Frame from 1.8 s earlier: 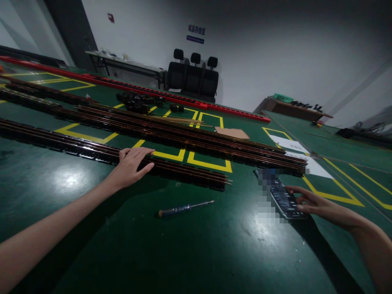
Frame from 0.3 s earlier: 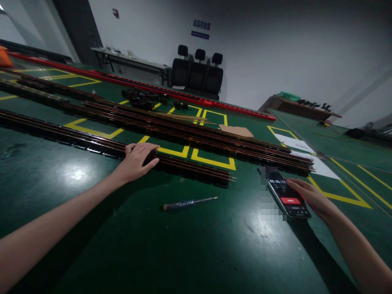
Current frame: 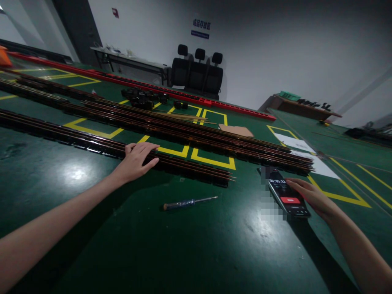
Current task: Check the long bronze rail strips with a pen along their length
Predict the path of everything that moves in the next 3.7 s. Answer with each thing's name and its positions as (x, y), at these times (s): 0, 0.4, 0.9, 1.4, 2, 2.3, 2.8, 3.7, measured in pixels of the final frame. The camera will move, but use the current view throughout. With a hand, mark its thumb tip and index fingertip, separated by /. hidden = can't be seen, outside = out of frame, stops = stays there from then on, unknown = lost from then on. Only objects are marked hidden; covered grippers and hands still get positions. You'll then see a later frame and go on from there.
right hand: (286, 182)/(283, 181) (285, 182)/(282, 181) (289, 188)/(286, 186) (302, 206)/(293, 192) (300, 209)/(292, 193) (300, 210)/(291, 192) (294, 197)/(291, 191) (286, 198)/(289, 180)

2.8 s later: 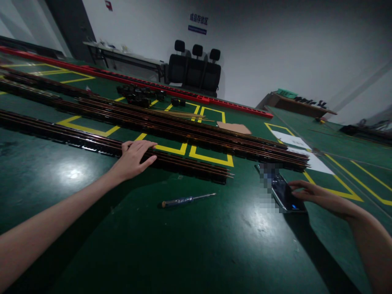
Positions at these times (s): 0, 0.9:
right hand: (291, 192)/(287, 186) (283, 194)/(285, 176)

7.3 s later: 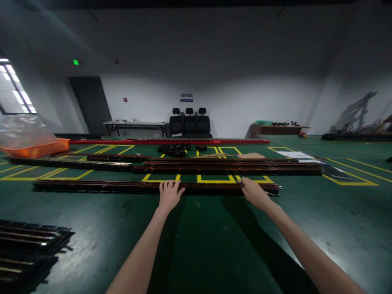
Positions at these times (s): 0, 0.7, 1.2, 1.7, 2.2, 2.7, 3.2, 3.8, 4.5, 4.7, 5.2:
long bronze and black rail strip: (158, 188) (171, 189) (174, 189) (178, 190) (194, 191) (195, 191) (193, 191) (194, 190) (208, 191) (209, 191) (218, 190)
left hand: (182, 187)/(180, 181) (192, 189)/(189, 183) (197, 190)/(193, 184) (191, 190)/(190, 183) (188, 188)/(183, 181) (189, 188)/(184, 184) (189, 188)/(184, 185) (190, 189)/(185, 184) (192, 191)/(186, 184) stops
right hand: (243, 187)/(240, 187) (219, 193)/(223, 186) (219, 192)/(227, 188) (224, 190)/(229, 188) (242, 190)/(239, 185) (227, 191)/(228, 188) (226, 192)/(228, 190) (221, 192)/(228, 188) (226, 192)/(225, 186) (226, 191)/(226, 186) (239, 190)/(233, 184)

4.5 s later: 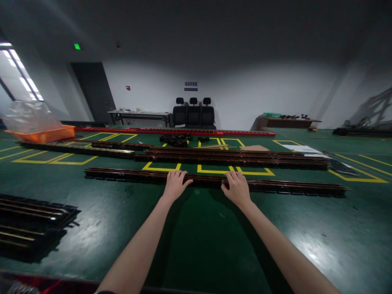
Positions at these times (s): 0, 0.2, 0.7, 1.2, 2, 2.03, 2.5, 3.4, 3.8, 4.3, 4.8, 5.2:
long bronze and black rail strip: (208, 180) (209, 181) (218, 180) (219, 180) (230, 181) (230, 181) (237, 181) (240, 181) (250, 183) (251, 184) (260, 183) (260, 184)
right hand: (225, 182)/(225, 177) (226, 181)/(226, 176) (239, 181)/(233, 175) (227, 180)/(228, 176) (228, 182)/(226, 178) (227, 182)/(226, 177) (234, 181)/(228, 176) (227, 181)/(225, 177) (236, 182)/(229, 173) (227, 181)/(229, 177) (232, 182)/(228, 176) (225, 181)/(226, 176)

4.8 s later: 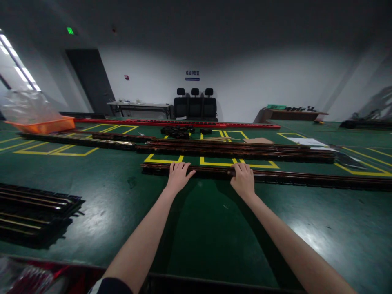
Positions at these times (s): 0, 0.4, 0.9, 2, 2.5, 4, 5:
clear blue tester pen: hidden hidden (251, 174) (254, 175) hidden (217, 180) (184, 176)
long bronze and black rail strip: (265, 176) (265, 176) (279, 178) (296, 178) (296, 178) (276, 179) (278, 180)
left hand: (194, 170)/(191, 164) (195, 170)/(191, 165) (194, 169)/(191, 165) (192, 167)/(189, 164) (191, 167)/(189, 165) (167, 163)/(172, 170) (168, 165)/(172, 171)
right hand: (236, 174)/(231, 168) (228, 173)/(230, 169) (239, 174)/(234, 168) (241, 174)/(237, 169) (230, 173)/(232, 168) (210, 172)/(204, 173) (173, 175)/(175, 175)

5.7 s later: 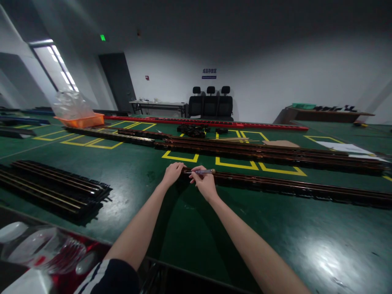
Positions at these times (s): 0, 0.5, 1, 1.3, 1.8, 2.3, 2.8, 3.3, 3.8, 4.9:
clear blue tester pen: (202, 171) (204, 174) (207, 173) (207, 172) (210, 171) (212, 170) (217, 172) (219, 171) stops
left hand: (183, 163)/(187, 169) (183, 163)/(187, 169) (183, 164)/(187, 170) (183, 164)/(187, 170) (183, 164)/(187, 170) (183, 164)/(187, 170) (187, 165)/(190, 169) (192, 174)/(194, 170) (192, 175)/(193, 170) (188, 173)/(193, 168)
right hand: (191, 172)/(191, 173) (192, 173)/(193, 174) (195, 172)/(196, 173) (195, 171)/(196, 173) (198, 170)/(199, 173) (198, 171)/(199, 173) (203, 171)/(203, 174) stops

